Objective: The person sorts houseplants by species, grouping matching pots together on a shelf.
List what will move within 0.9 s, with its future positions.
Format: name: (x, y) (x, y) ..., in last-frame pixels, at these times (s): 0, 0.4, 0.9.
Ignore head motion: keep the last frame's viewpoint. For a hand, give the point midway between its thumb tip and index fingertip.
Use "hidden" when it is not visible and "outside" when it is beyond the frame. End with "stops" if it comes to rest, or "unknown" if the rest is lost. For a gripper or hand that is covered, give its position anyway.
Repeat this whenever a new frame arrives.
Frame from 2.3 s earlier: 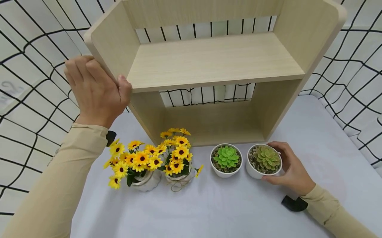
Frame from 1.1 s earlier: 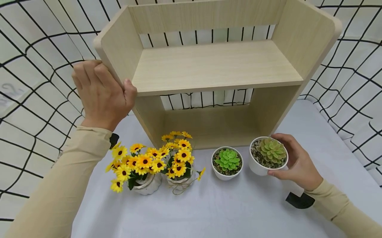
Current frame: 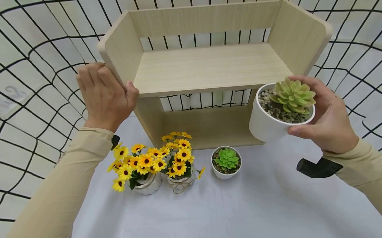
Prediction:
olive-green succulent in white pot: (282, 111) (279, 67) (249, 30)
right hand: (277, 106) (273, 61) (243, 13)

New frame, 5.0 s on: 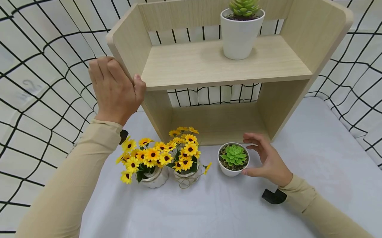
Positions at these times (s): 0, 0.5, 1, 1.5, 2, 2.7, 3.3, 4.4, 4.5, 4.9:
bright green succulent in white pot: (233, 159) (233, 159) (233, 158) (234, 159) (233, 159) (237, 148) (242, 137) (241, 86) (241, 76) (227, 51)
right hand: (236, 153) (232, 156) (230, 158) (229, 159) (228, 159) (233, 149) (238, 137) (240, 84) (240, 76) (228, 49)

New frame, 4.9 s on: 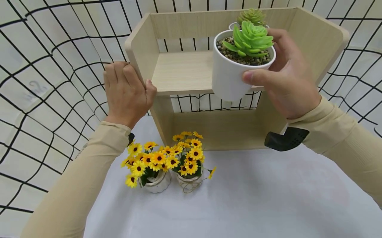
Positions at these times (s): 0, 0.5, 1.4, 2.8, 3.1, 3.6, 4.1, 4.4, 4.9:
bright green succulent in white pot: (242, 61) (222, 49) (195, 45) (192, 44) stops
right hand: (240, 59) (221, 45) (190, 38) (193, 44) (201, 50) (220, 82) (219, 123) (218, 135) (211, 149)

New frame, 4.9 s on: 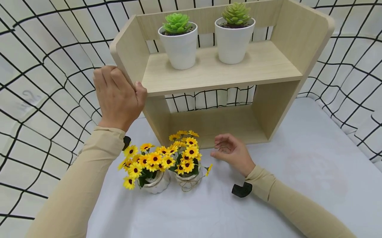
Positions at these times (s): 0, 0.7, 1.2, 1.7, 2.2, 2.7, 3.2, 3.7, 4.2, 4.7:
yellow flowers in twine-tied pot: (187, 162) (187, 162) (187, 162) (187, 161) (189, 161) (191, 158) (196, 151) (206, 137) (216, 123) (225, 114)
right hand: (206, 147) (192, 164) (187, 168) (183, 167) (187, 167) (191, 164) (198, 156) (207, 143) (216, 129) (225, 119)

